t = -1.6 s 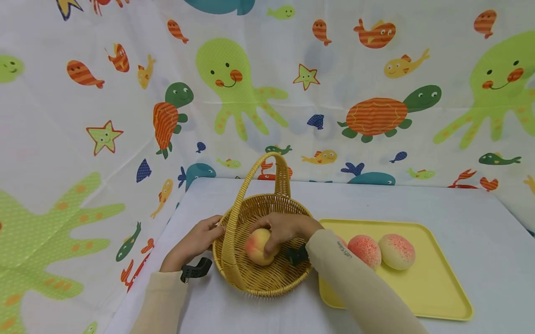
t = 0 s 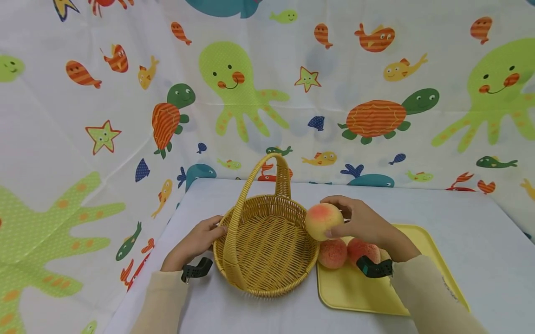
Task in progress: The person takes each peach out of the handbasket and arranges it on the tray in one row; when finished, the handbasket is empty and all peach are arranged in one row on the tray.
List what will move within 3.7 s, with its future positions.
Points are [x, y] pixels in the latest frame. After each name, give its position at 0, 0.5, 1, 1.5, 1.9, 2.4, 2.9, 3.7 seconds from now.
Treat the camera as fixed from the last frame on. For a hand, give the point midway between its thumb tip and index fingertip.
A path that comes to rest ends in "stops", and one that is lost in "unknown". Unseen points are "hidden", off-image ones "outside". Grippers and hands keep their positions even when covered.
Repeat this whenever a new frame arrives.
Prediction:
yellow peach with a red blush: [324, 222] [367, 222] [408, 224] [429, 232] [428, 243] [426, 246] stops
right hand: [319, 220] [363, 218] [405, 220] [426, 228] [429, 237] [428, 240] [425, 244] [428, 235]

